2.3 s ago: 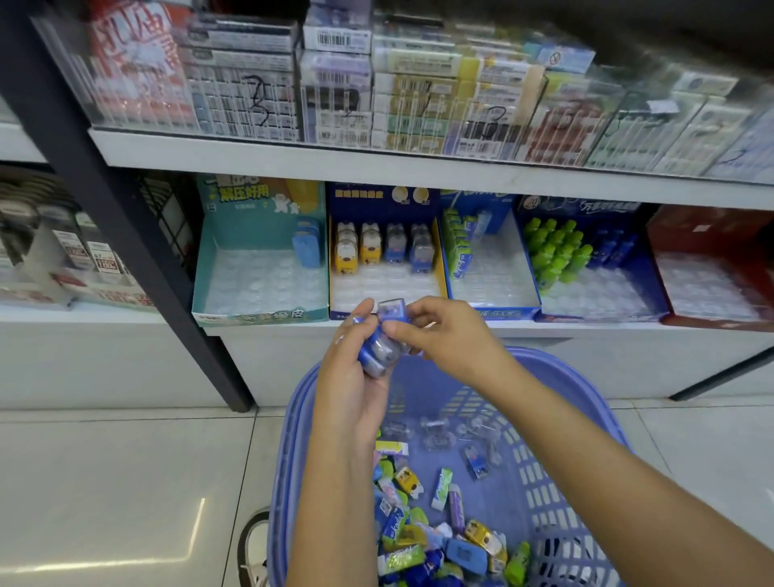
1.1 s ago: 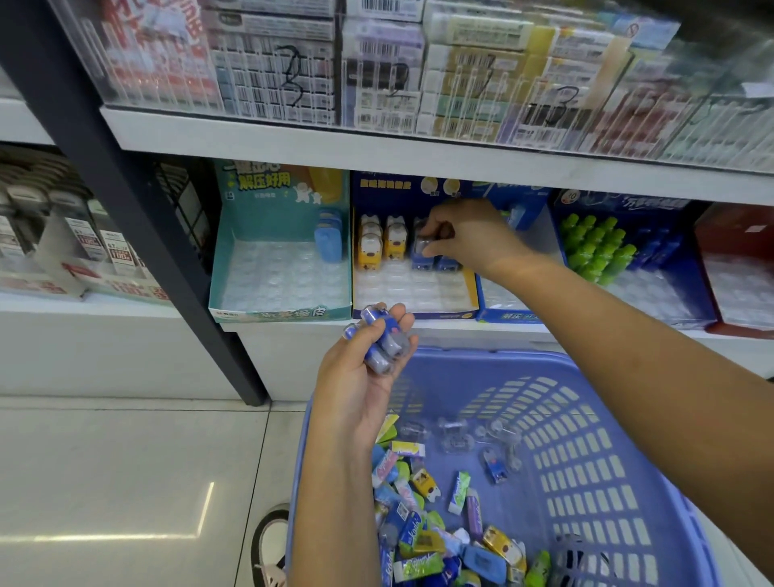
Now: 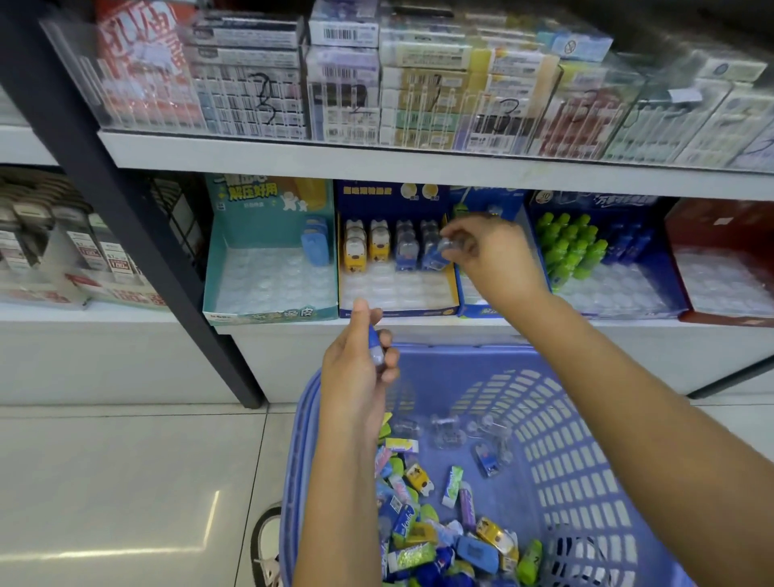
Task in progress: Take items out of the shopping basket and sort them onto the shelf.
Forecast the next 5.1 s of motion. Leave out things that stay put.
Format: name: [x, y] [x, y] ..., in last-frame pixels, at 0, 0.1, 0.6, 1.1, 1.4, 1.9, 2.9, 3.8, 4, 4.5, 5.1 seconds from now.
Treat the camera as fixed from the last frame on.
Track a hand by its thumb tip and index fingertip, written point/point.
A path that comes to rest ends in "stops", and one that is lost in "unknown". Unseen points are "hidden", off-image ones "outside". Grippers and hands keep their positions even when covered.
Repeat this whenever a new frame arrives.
blue eraser with clear cap: [375, 347] [369, 343] [379, 311] [413, 257] [409, 264] stops
blue eraser with clear cap: hidden hidden hidden hidden hidden hidden hidden [365, 376] [364, 362] [276, 348] [248, 365]
yellow oblong eraser: hidden hidden hidden hidden hidden hidden hidden [434, 355] [411, 335] [403, 299] [289, 232]
green and blue Kada eraser: hidden hidden hidden hidden hidden hidden hidden [432, 394] [417, 387] [337, 352] [269, 352]
green and blue Kada eraser: hidden hidden hidden hidden hidden hidden hidden [393, 375] [389, 354] [309, 354] [263, 361]
left hand: [360, 303]/[385, 315] [348, 306]/[382, 314] [366, 310]/[374, 302] [420, 326]/[401, 290] [418, 336]/[400, 292] [414, 376]/[419, 361] [386, 511]/[378, 493] [412, 371]/[414, 365] [409, 358]/[405, 353] [322, 332]/[322, 331] [264, 327]/[263, 329]
right hand: [448, 250]/[446, 233] [443, 253]/[435, 238] [430, 260]/[423, 243] [422, 252]/[422, 240] [413, 256]/[410, 248] [429, 333]/[425, 320] [407, 569]/[403, 512] [424, 358]/[418, 367] [425, 327]/[397, 324] [392, 293]/[387, 273] [292, 230]/[287, 212]

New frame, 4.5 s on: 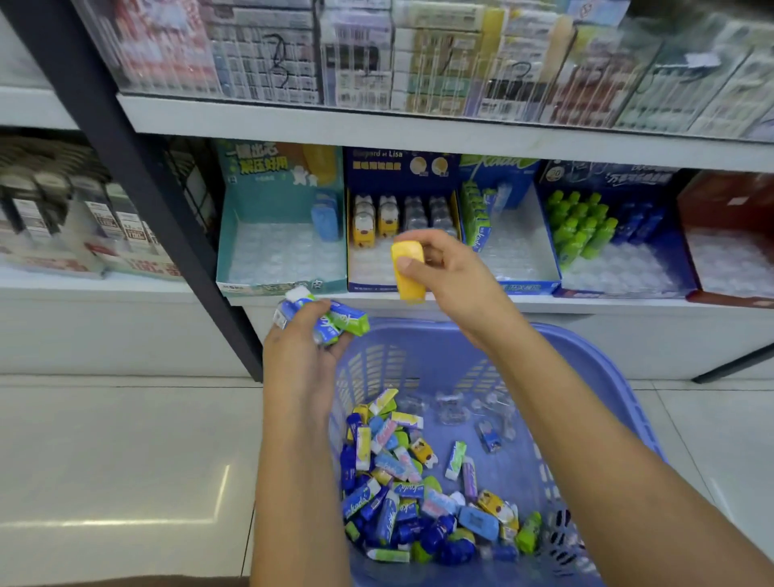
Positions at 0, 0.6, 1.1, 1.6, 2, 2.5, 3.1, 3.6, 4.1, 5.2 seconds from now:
blue eraser with clear cap: [285, 316] [283, 338] [289, 341] [293, 334] [332, 311] [377, 319] [400, 336] [402, 338] [408, 337] [407, 333]
yellow oblong eraser: [409, 270] [297, 206] stops
green and blue Kada eraser: [345, 318] [287, 319] [286, 321] [295, 317] [379, 305] [516, 267] [501, 199] [486, 204] [495, 200] [495, 200]
green and blue Kada eraser: [317, 322] [277, 330] [279, 329] [286, 325] [360, 323] [416, 328] [427, 313] [427, 314] [429, 308] hidden
left hand: [330, 302]/[329, 301] [273, 296]/[273, 298] [261, 289]/[275, 297] [268, 287]/[287, 296] [356, 281]/[367, 285] [416, 287]/[429, 303] [429, 285]/[443, 290] [432, 288]/[443, 292] [434, 297]/[450, 285] [431, 299]/[447, 291]
right hand: [398, 263]/[393, 244] [300, 203]/[296, 186] [306, 201]/[307, 189] [305, 212]/[309, 208] [389, 302]/[387, 295] [531, 270]/[523, 264] [513, 192]/[503, 176] [494, 205]/[491, 193] [456, 283]/[459, 293] unknown

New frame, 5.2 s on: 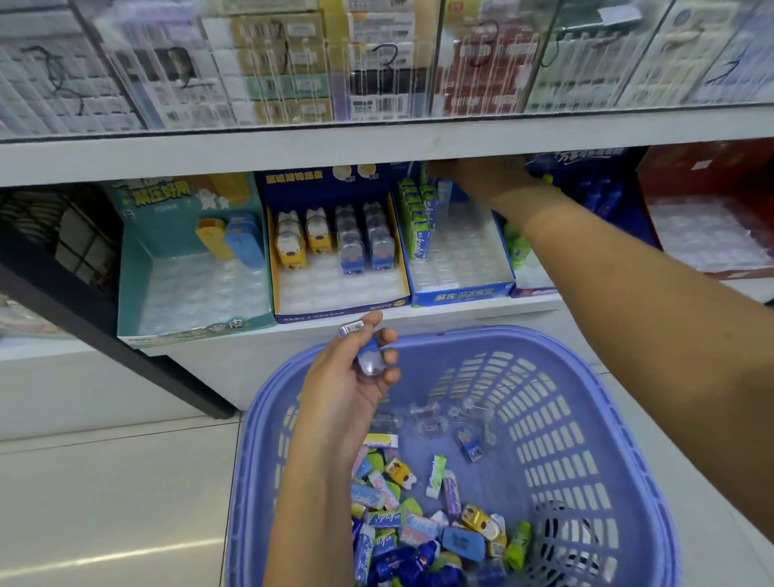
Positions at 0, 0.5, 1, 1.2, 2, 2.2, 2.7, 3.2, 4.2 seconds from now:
blue eraser with clear cap: [366, 352] [364, 347] [354, 350] [359, 346] [374, 265] [381, 254] [383, 264] stops
left hand: [367, 327]/[385, 315] [355, 318]/[383, 308] [341, 324]/[378, 312] [341, 320]/[381, 306] [336, 295]/[361, 291] [363, 334]/[340, 291] [379, 337]/[375, 300] [381, 498]/[347, 437] [375, 439]/[362, 451]

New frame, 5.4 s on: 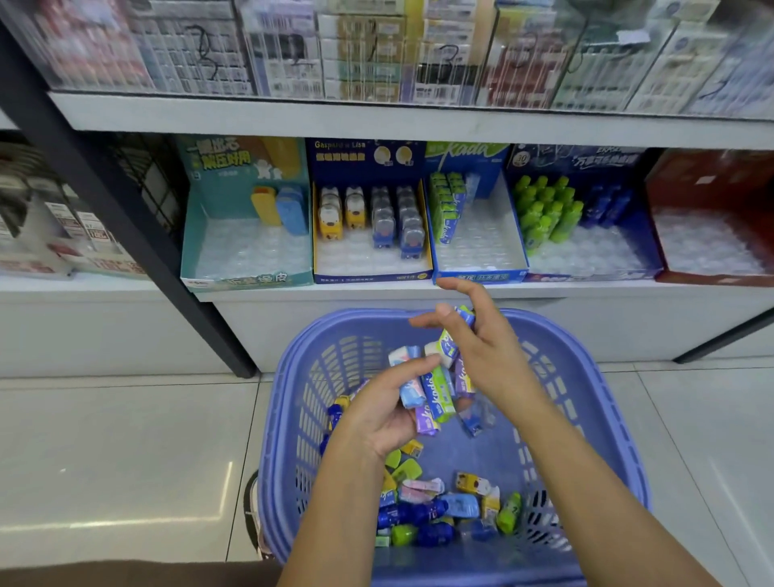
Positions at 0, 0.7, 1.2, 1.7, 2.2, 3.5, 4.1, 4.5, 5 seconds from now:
green and blue Kada eraser: [455, 333] [483, 218] [462, 205] stops
purple and yellow Kada eraser: [463, 376] [432, 328] [429, 318] [437, 318] [443, 321] [484, 192] [493, 186] stops
light blue and pink Kada eraser: [408, 378] [387, 347] [387, 337] [395, 335] [402, 343] [404, 336] [410, 333] [498, 246] [479, 185]
green and blue Kada eraser: [438, 392] [419, 353] [420, 345] [426, 344] [441, 358] [430, 354] [441, 370] [438, 354] [428, 337]
purple and yellow Kada eraser: [424, 419] [409, 384] [410, 372] [418, 372] [427, 380] [414, 375] [424, 376] [421, 371] [416, 358]
left hand: [449, 361]/[457, 361] [423, 335]/[430, 328] [420, 324]/[423, 316] [423, 311]/[429, 307] [433, 329]/[438, 319] [426, 323]/[431, 308] [415, 300]/[438, 314] [437, 329]/[434, 307] [425, 325]/[425, 304]
right hand: [440, 302]/[432, 287] [483, 199]/[487, 193] [463, 204]/[458, 188] [459, 210]/[463, 197] [434, 338]/[436, 339] [489, 173]/[484, 170] [414, 356]/[418, 329] [506, 248]/[506, 224] [481, 177]/[475, 173]

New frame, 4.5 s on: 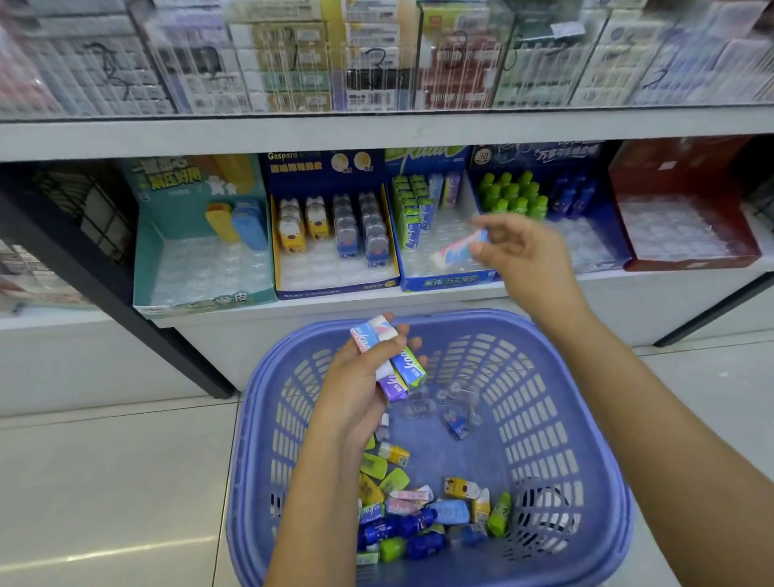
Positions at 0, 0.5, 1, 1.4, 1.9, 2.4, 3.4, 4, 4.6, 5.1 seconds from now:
light blue and pink Kada eraser: [461, 249] [442, 187] [440, 194] [437, 190] [437, 190] [437, 190] [437, 190] [437, 190] hidden hidden
green and blue Kada eraser: [406, 366] [397, 350] [395, 345] [399, 340] [438, 284] [432, 215] [428, 222] stops
light blue and pink Kada eraser: [366, 339] [361, 326] [360, 323] [360, 325] [364, 334] [382, 329] [401, 334] [460, 188] [439, 202] [445, 201]
light blue and pink Kada eraser: [383, 329] hidden hidden hidden [378, 321] [402, 332] [400, 316] [389, 328] [399, 322] [392, 312]
purple and yellow Kada eraser: [392, 384] [387, 367] [384, 364] [391, 363] [396, 362] [399, 377] [412, 379] [391, 367] [390, 381] [393, 384]
left hand: [405, 339]/[401, 317] [394, 335]/[394, 314] [394, 335]/[394, 309] [388, 332]/[392, 304] [383, 323]/[381, 297] [403, 334]/[411, 309] [382, 311]/[425, 308] [396, 335]/[404, 320] [402, 327]/[415, 320] [404, 321]/[405, 311]
right hand: [470, 251]/[468, 226] [444, 179]/[438, 174] [436, 190]/[428, 183] [435, 203]/[439, 200] [440, 294]/[444, 290] [437, 207]/[435, 195] [387, 346]/[403, 336] [470, 186]/[466, 175] [447, 192]/[449, 190] [408, 328]/[401, 320]

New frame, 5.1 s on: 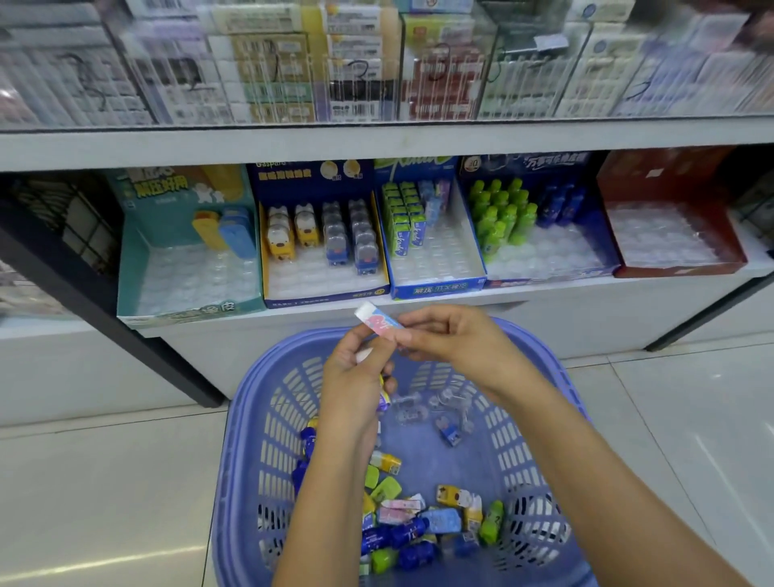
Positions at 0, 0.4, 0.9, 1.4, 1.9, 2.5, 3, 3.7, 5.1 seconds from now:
light blue and pink Kada eraser: [381, 322] [406, 330] [443, 202] [433, 220] stops
purple and yellow Kada eraser: [381, 396] [369, 358] [372, 362] [377, 338] [389, 315] [457, 188] [449, 194] stops
yellow cartoon eraser with clear cap: [453, 496] [453, 496] [453, 496] [453, 496] [453, 496] [453, 496] [453, 496] [453, 496] [439, 434]
yellow cartoon eraser with clear cap: [473, 514] [473, 514] [473, 514] [473, 514] [473, 514] [473, 514] [473, 514] [473, 514] [441, 463]
left hand: [393, 331]/[395, 320] [412, 335]/[412, 316] [374, 347]/[375, 332] [376, 331]/[391, 318] [398, 315]/[403, 295] [445, 315]/[437, 259] [446, 314]/[436, 258] [421, 342]/[430, 320] [362, 494]/[376, 480]
right hand: [397, 338]/[391, 329] [413, 319]/[396, 338] [455, 192]/[453, 182] [432, 212]/[432, 201] [402, 335]/[401, 334] [468, 189]/[462, 187] [446, 193]/[444, 186] [437, 261]/[443, 271] [435, 449]/[442, 449]

